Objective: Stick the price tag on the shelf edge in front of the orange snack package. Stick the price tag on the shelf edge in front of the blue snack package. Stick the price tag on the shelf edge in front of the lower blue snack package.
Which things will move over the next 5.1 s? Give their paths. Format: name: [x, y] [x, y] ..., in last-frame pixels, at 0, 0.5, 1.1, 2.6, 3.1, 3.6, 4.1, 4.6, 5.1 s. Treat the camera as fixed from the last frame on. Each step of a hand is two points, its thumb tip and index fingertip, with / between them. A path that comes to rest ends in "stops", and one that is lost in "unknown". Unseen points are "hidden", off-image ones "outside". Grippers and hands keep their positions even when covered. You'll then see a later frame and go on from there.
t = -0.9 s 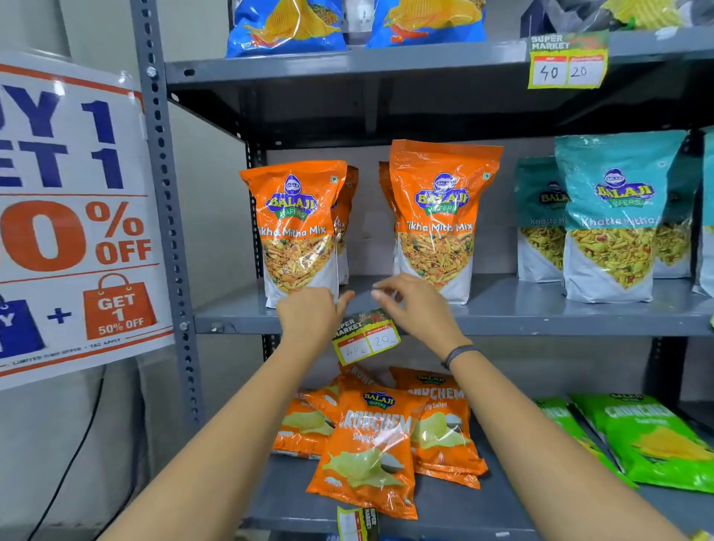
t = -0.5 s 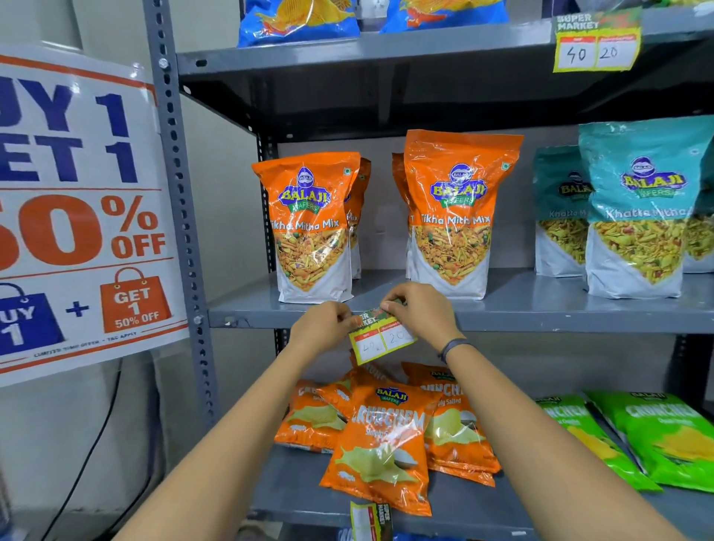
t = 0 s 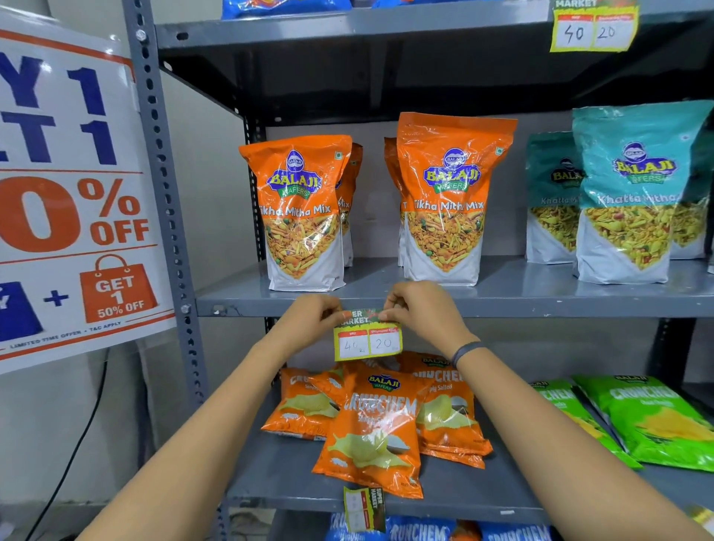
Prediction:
yellow-bordered price tag: [367, 336] [367, 329] [369, 319] hidden hidden hidden hidden hidden hidden
yellow-bordered price tag: hidden hidden hidden outside [713, 332] [712, 325] [692, 333] stops
yellow-bordered price tag: [703, 519] [703, 519] [703, 519] [703, 519] [703, 519] [703, 519] [703, 519] outside outside
left hand: [348, 313]/[335, 326] [350, 308]/[337, 316] [369, 298]/[334, 311] outside outside outside [699, 507]/[672, 525] outside [676, 537]/outside
right hand: [378, 313]/[391, 312] [381, 311]/[393, 313] [383, 300]/[396, 298] outside outside outside outside [680, 503]/[680, 504] [702, 535]/[709, 530]

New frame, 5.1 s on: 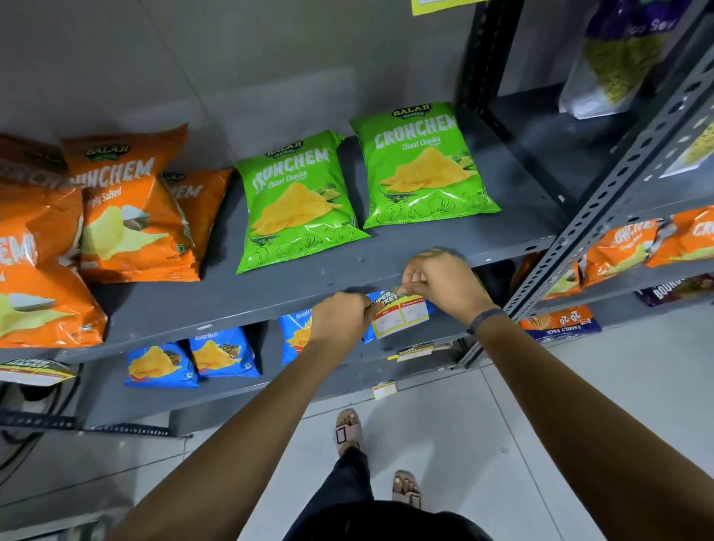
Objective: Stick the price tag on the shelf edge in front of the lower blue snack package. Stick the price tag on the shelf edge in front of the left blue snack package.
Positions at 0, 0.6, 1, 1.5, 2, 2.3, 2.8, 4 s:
yellow-bordered price tag: [398, 311] [391, 299] [397, 293] [368, 302] stops
yellow-bordered price tag: [36, 371] [36, 371] [36, 371] [36, 371] [36, 371] [57, 371] [49, 391] [48, 375]
left hand: [376, 300]/[362, 312] [359, 297]/[353, 301] [384, 276]/[362, 286] [310, 295]/[296, 309] outside [41, 352]/[32, 346] [29, 366]/[23, 365] [31, 362]/[22, 369]
right hand: [397, 293]/[408, 286] [404, 304]/[416, 297] [403, 280]/[414, 283] [366, 279]/[366, 274] [108, 385]/[98, 394] [72, 378]/[70, 376] [66, 376]/[77, 383] [58, 359]/[85, 358]

